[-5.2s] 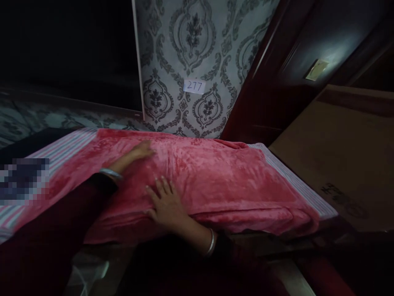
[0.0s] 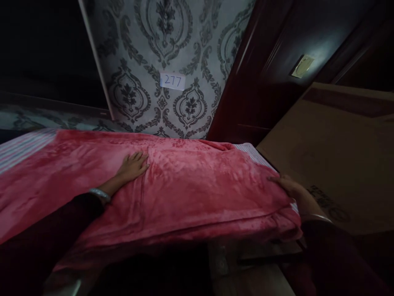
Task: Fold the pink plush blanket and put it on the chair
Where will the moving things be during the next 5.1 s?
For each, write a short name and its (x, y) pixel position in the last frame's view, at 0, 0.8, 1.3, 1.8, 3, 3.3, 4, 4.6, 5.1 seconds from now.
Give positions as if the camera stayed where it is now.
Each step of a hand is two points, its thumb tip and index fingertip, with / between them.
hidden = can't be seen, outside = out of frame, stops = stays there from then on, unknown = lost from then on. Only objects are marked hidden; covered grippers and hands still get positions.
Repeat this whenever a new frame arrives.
pink plush blanket: (179, 187) (178, 191) (171, 189) (174, 183) (171, 186) (173, 190) (175, 189) (170, 192) (170, 192)
left hand: (147, 165)/(147, 156) (176, 161)/(170, 155) (167, 160)/(164, 149) (185, 215)/(186, 204) (174, 193)/(173, 195) (165, 147)/(163, 147) (162, 149)/(160, 149) (170, 159)/(168, 152) (176, 163)/(173, 151)
right hand: (267, 176)/(269, 176) (173, 218)/(167, 193) (174, 224)/(161, 208) (213, 229)/(207, 222) (228, 220)/(228, 203) (226, 219)/(227, 205) (239, 194)/(237, 184) (191, 159)/(193, 153) (193, 161)/(195, 154)

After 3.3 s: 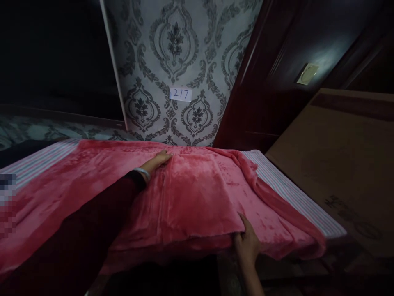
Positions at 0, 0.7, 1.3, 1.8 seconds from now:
left hand: (174, 154)/(172, 154) (170, 155)/(169, 156) (178, 166)/(176, 159) (184, 169)/(182, 158)
right hand: (237, 228)/(237, 213) (249, 202)/(246, 191) (198, 166)/(200, 160) (200, 167)/(203, 160)

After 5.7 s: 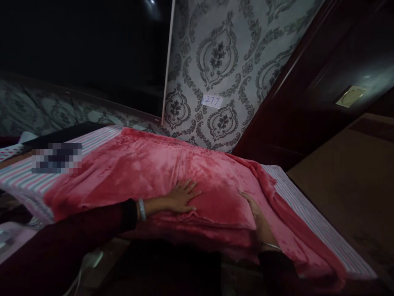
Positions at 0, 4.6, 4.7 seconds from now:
pink plush blanket: (200, 191) (182, 181) (182, 181)
left hand: (194, 213)/(201, 194) (140, 180)/(139, 173) (138, 179)/(137, 174)
right hand: (249, 210)/(241, 195) (223, 202)/(225, 196) (225, 204)/(227, 198)

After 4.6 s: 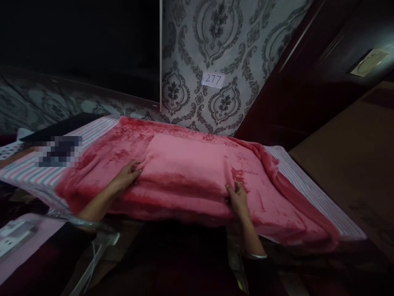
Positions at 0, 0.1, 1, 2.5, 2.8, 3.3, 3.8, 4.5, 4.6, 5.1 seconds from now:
left hand: (144, 168)/(142, 161) (143, 167)/(141, 163) (176, 147)/(172, 140) (186, 180)/(187, 163) (188, 177)/(187, 163) (200, 162)/(204, 152) (203, 149)/(201, 144) (220, 165)/(226, 156) (221, 161)/(224, 153) (221, 149)/(222, 148)
right hand: (227, 183)/(229, 178) (229, 184)/(230, 179) (209, 151)/(211, 148) (201, 172)/(203, 161) (198, 174)/(197, 163) (187, 188)/(184, 175) (185, 188)/(185, 173) (205, 187)/(203, 175) stops

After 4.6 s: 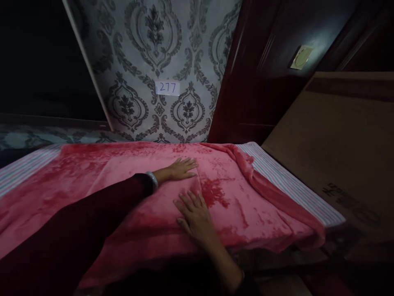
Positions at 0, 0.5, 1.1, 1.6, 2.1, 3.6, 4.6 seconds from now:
left hand: (194, 176)/(198, 166) (193, 162)/(196, 159) (168, 177)/(175, 171) (162, 177)/(167, 167) (160, 172)/(163, 162) (127, 229)/(129, 209) (166, 236)/(170, 213)
right hand: (177, 218)/(173, 202) (178, 219)/(174, 202) (160, 213)/(155, 201) (140, 224)/(133, 210) (141, 222)/(134, 209) (119, 171)/(120, 163) (168, 172)/(166, 163)

